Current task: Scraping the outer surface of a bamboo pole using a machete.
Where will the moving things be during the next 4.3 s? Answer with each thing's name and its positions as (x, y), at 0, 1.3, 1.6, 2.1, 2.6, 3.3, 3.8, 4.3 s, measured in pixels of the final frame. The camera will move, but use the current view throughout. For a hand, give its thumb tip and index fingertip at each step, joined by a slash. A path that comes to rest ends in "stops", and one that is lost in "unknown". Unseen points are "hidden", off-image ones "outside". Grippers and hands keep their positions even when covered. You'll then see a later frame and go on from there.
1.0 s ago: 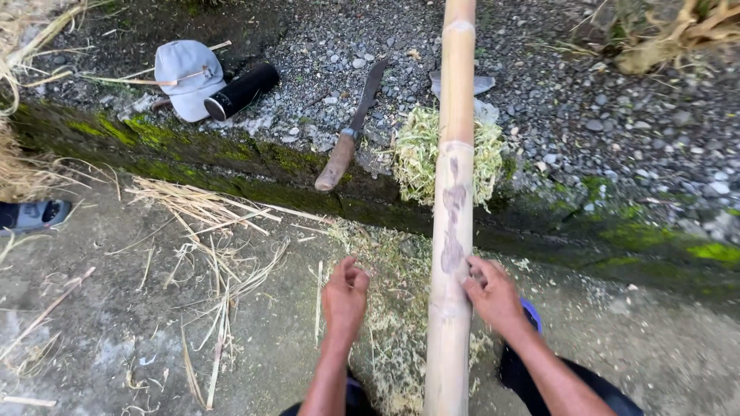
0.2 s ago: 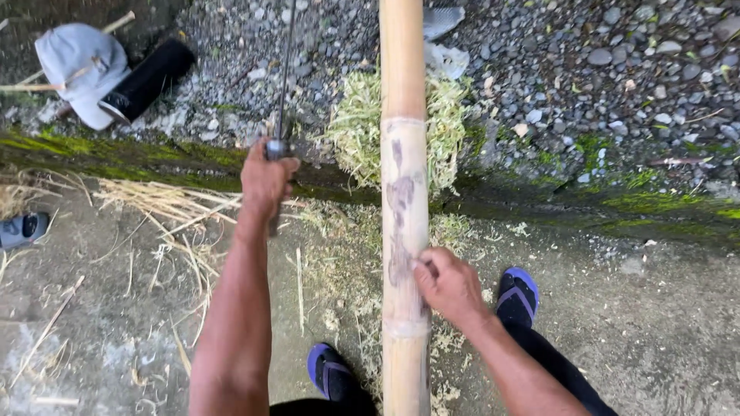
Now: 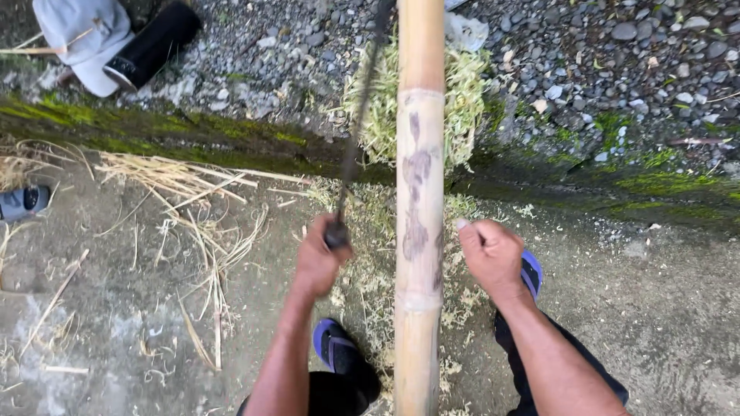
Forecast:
machete with wooden handle: (351, 156) (394, 91) (395, 94) (394, 151) (391, 294) (387, 121) (378, 233) (379, 200)
left hand: (352, 247)/(344, 229) (392, 98)/(369, 113) (393, 98)/(371, 113) (391, 154)/(368, 164) (391, 292)/(366, 300) (387, 131)/(356, 140) (379, 233)/(350, 246) (385, 202)/(359, 218)
right hand: (464, 228)/(471, 247) (501, 74)/(516, 57) (499, 75)/(517, 56) (497, 136)/(515, 114) (486, 277)/(504, 268) (490, 123)/(507, 106) (484, 231)/(505, 211) (483, 198)/(507, 179)

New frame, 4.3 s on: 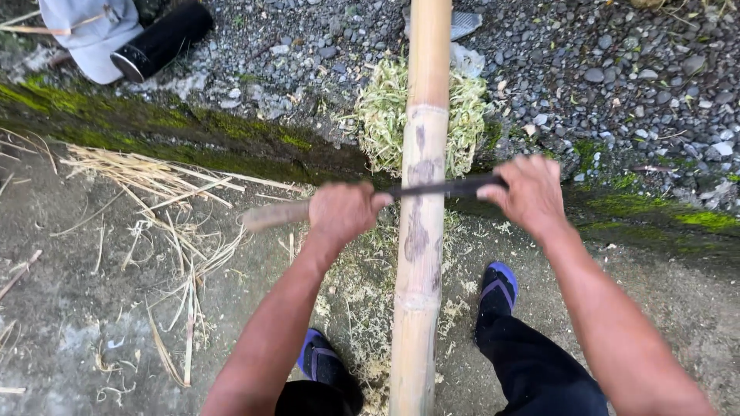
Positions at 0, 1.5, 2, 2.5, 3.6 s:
machete with wooden handle: (390, 194) (383, 173) (380, 276) (377, 214) (386, 255)
left hand: (391, 198)/(363, 214) (383, 176)/(351, 191) (386, 272)/(354, 287) (362, 275)/(352, 286) (405, 330)/(388, 331)
right hand: (478, 198)/(497, 183) (467, 175)/(480, 165) (475, 273)/(485, 252) (442, 262)/(477, 220) (412, 287)/(420, 269)

